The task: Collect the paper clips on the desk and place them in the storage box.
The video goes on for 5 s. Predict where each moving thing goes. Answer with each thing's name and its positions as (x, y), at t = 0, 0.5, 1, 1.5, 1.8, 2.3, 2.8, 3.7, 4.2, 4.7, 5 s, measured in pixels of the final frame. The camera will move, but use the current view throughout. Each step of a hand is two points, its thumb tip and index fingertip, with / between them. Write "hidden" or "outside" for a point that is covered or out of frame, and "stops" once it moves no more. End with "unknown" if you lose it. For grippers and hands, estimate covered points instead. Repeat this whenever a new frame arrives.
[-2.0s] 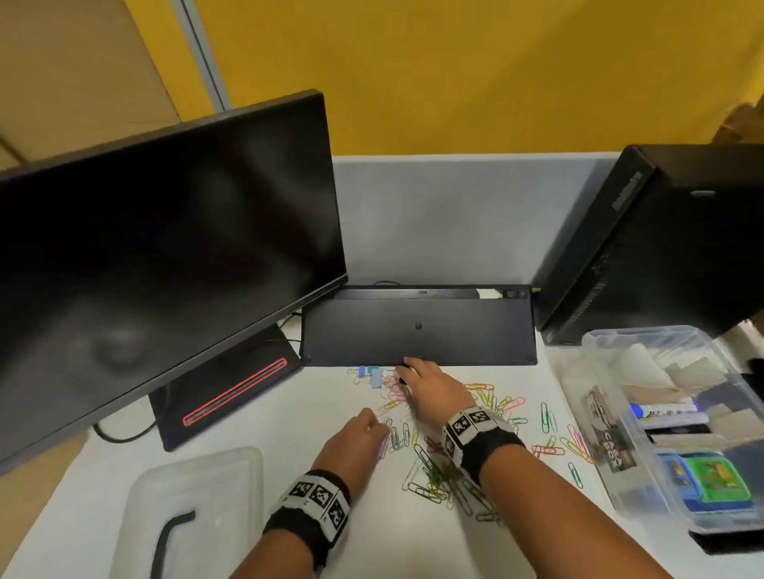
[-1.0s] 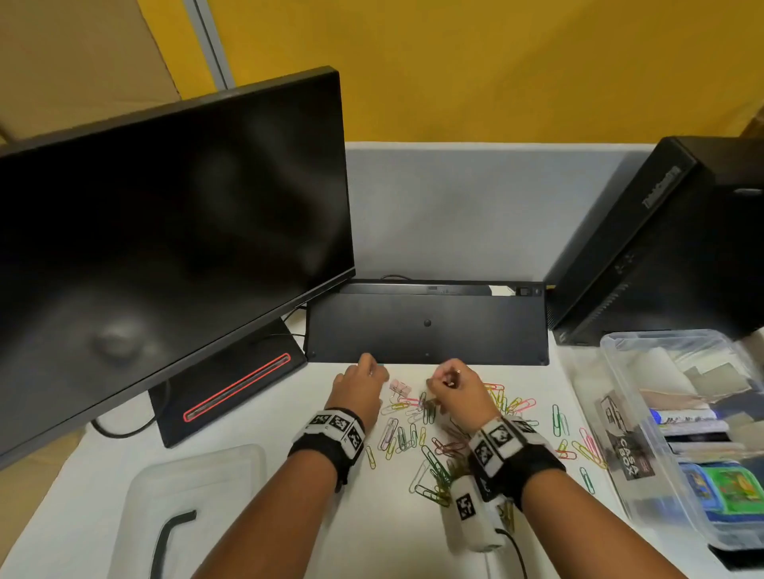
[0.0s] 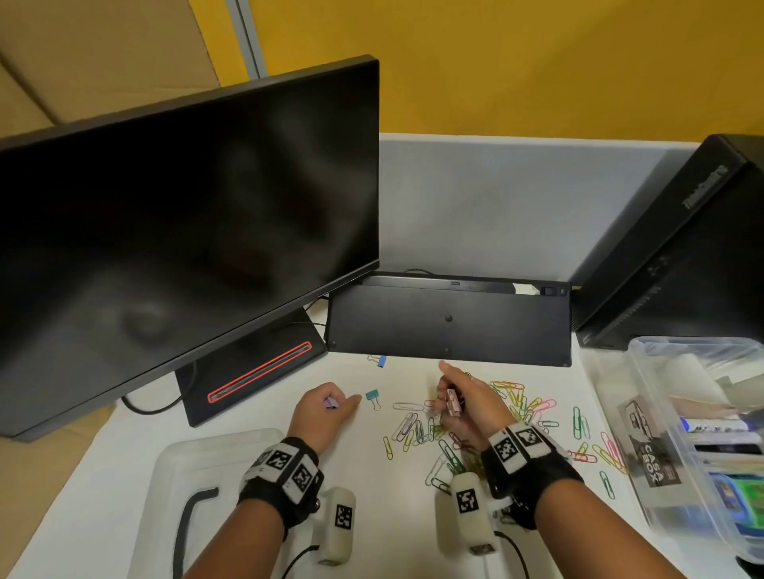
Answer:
purple binder clip: (331, 402) (354, 409) (381, 417) (410, 426) (435, 429) (432, 440) (603, 430) hidden hidden hidden hidden
teal binder clip: (372, 396) (371, 401) (360, 409) (432, 417) (456, 424) (453, 435) (630, 429) hidden hidden hidden hidden
blue binder clip: (381, 361) (380, 364) (409, 392) hidden hidden hidden hidden hidden hidden hidden hidden
left hand: (357, 395)/(344, 408) (364, 402)/(376, 387) (366, 410)/(360, 407) (434, 420)/(432, 417) (457, 425)/(454, 421) (455, 438)/(452, 432) (640, 432)/(630, 417) (729, 384)/(742, 372) (396, 507)/(407, 478) (385, 463)/(384, 418) (420, 482)/(417, 432)
right hand: (438, 367)/(440, 387) (379, 366)/(379, 352) (400, 400)/(407, 394) (580, 416)/(575, 416) (758, 367)/(749, 378) (743, 371)/(728, 364) outside outside (685, 482)/(686, 420) (543, 472)/(576, 445) (554, 493)/(560, 450)

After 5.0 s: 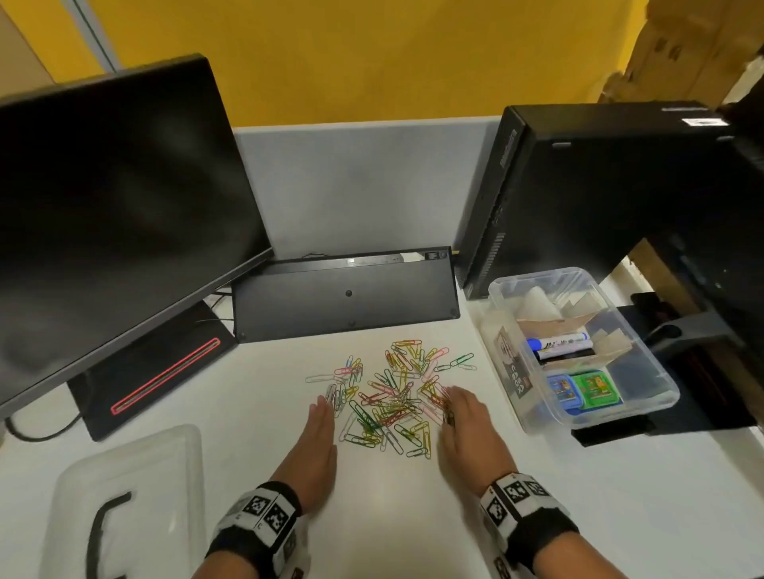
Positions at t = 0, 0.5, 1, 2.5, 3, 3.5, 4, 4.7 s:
clear plastic storage box: (578, 347) (578, 347) (578, 347) (578, 347) (578, 347) (578, 347) (574, 349) (527, 348)
bunch of colored paper clips: hidden hidden hidden (409, 408) (450, 344) (516, 293) hidden hidden
bunch of colored paper clips: hidden hidden hidden (366, 409) (350, 397) (351, 399) (342, 404) (384, 386)
left hand: (331, 439)/(326, 397) (344, 442)/(346, 396) (338, 426)/(354, 381) (368, 403)/(365, 400) (348, 406)/(348, 404) (346, 410)/(347, 406) (337, 419)/(338, 415) (385, 392)/(387, 390)
right hand: (444, 420)/(448, 385) (434, 424)/(429, 396) (448, 421)/(439, 377) (422, 407)/(413, 400) (453, 352)/(448, 341) (522, 295)/(530, 293) (550, 313)/(548, 293) (607, 366)/(620, 325)

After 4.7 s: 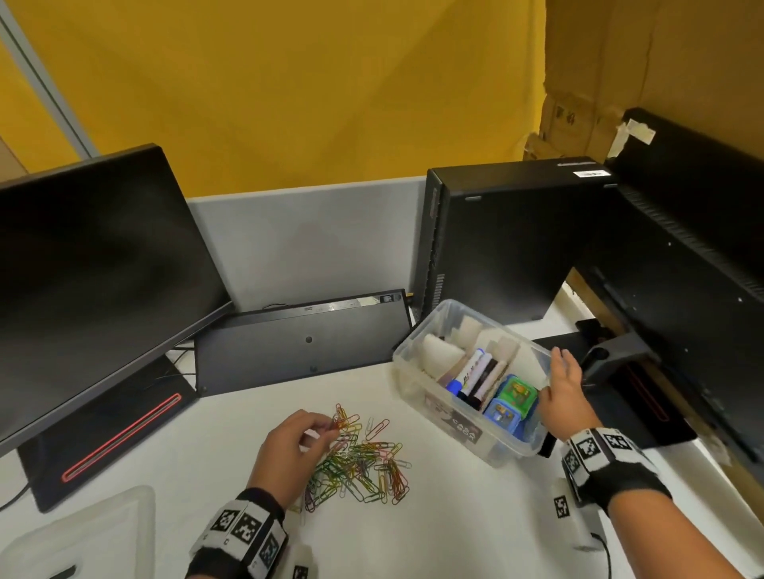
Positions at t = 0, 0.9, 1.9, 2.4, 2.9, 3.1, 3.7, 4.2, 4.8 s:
bunch of colored paper clips: hidden hidden (365, 468) (373, 471) (401, 387) (428, 350) hidden hidden hidden
bunch of colored paper clips: hidden hidden (318, 476) (321, 475) (294, 455) (293, 450) (302, 444) hidden hidden
left hand: (335, 433)/(337, 430) (394, 364)/(409, 355) (335, 485)/(326, 462) (322, 471)/(323, 473) (294, 463)/(295, 452) (290, 461)/(293, 447) (302, 455)/(307, 443) (428, 365)/(429, 362) (341, 416)/(351, 400)
right hand: (547, 391)/(555, 351) (537, 367)/(533, 326) (366, 473)/(368, 460) (380, 460)/(373, 458) (396, 380)/(386, 373) (432, 348)/(423, 346) (442, 356)/(426, 350) (529, 398)/(533, 372) (487, 413)/(479, 388)

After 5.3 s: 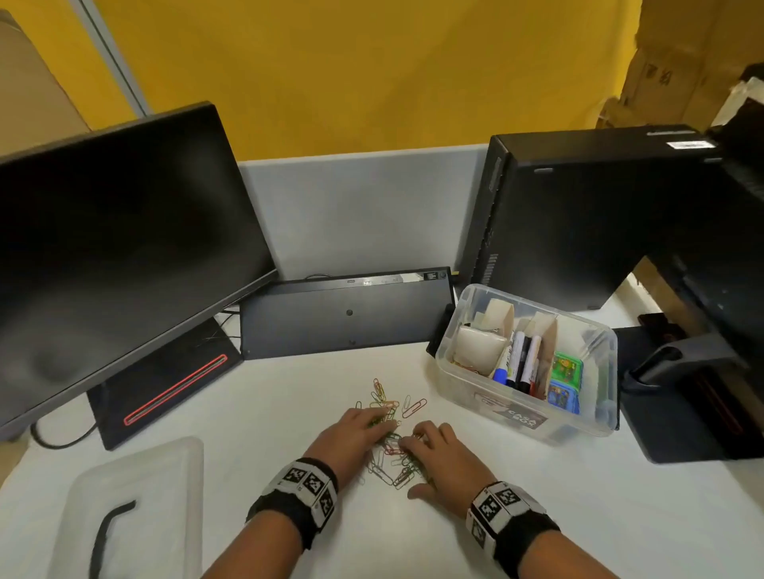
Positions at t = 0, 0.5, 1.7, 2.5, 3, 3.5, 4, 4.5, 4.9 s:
left hand: (369, 444)/(398, 415) (372, 442)/(376, 437) (359, 444)/(373, 431) (481, 363)/(475, 339) (365, 409)/(374, 395) (389, 481)/(363, 412) (377, 439)/(378, 428) (369, 431)/(373, 422) (321, 421)/(336, 407)
right hand: (406, 489)/(399, 438) (418, 468)/(403, 449) (487, 347)/(475, 346) (571, 386)/(588, 358) (542, 396)/(544, 364) (414, 499)/(420, 449) (431, 494)/(419, 473) (434, 438)/(431, 439) (438, 415)/(436, 440)

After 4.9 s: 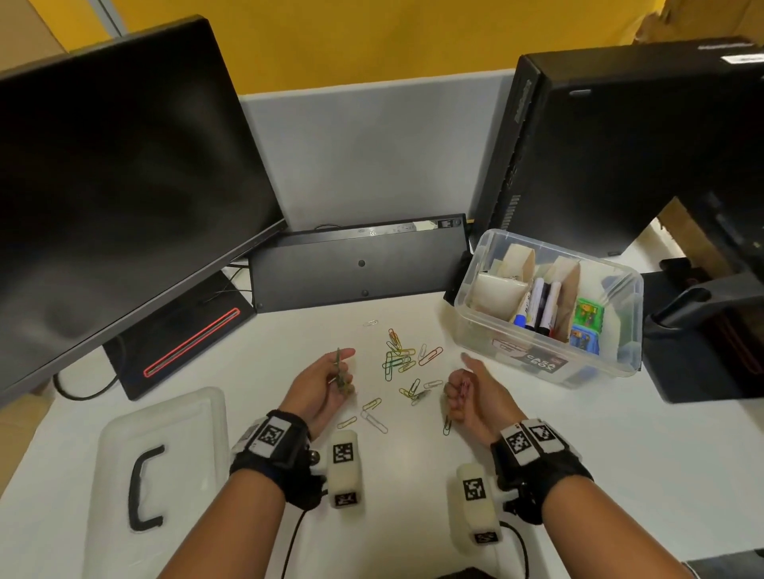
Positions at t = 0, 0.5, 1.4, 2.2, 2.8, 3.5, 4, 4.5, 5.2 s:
left hand: (339, 369)/(354, 355) (352, 417)/(336, 406) (344, 417)/(342, 415) (320, 431)/(316, 439) (336, 439)/(324, 443) (345, 390)/(341, 397) (379, 385)/(376, 390) (493, 299)/(493, 281) (465, 283)/(491, 276)
right hand: (457, 360)/(456, 384) (444, 421)/(460, 415) (381, 411)/(379, 402) (380, 421)/(383, 412) (400, 387)/(408, 387) (473, 290)/(474, 287) (532, 292)/(521, 290) (603, 320)/(622, 297) (602, 323)/(613, 302)

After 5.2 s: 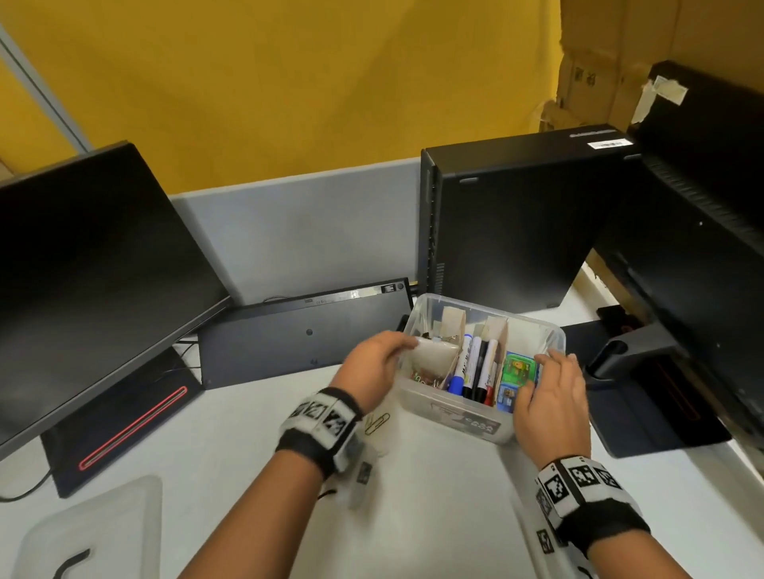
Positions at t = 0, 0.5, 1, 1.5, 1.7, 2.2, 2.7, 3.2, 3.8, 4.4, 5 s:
bunch of colored paper clips: hidden hidden hidden hidden hidden hidden hidden hidden hidden (337, 430) (298, 437)
left hand: (392, 352)/(417, 343) (289, 457)/(294, 439) (292, 466)/(291, 464) (299, 429)/(302, 426) (293, 416)/(290, 407) (319, 396)/(319, 386) (322, 402)/(318, 399) (299, 423)/(303, 425) (348, 432)/(329, 424) (334, 430)/(334, 430) (302, 412)/(305, 436)
right hand: (528, 382)/(538, 360) (374, 452)/(372, 409) (378, 446)/(373, 439) (395, 443)/(381, 449) (377, 435)/(381, 453) (345, 476)/(352, 461) (363, 467)/(360, 462) (386, 437)/(388, 461) (352, 472)/(371, 450) (380, 455)/(384, 457) (378, 466)/(371, 469)

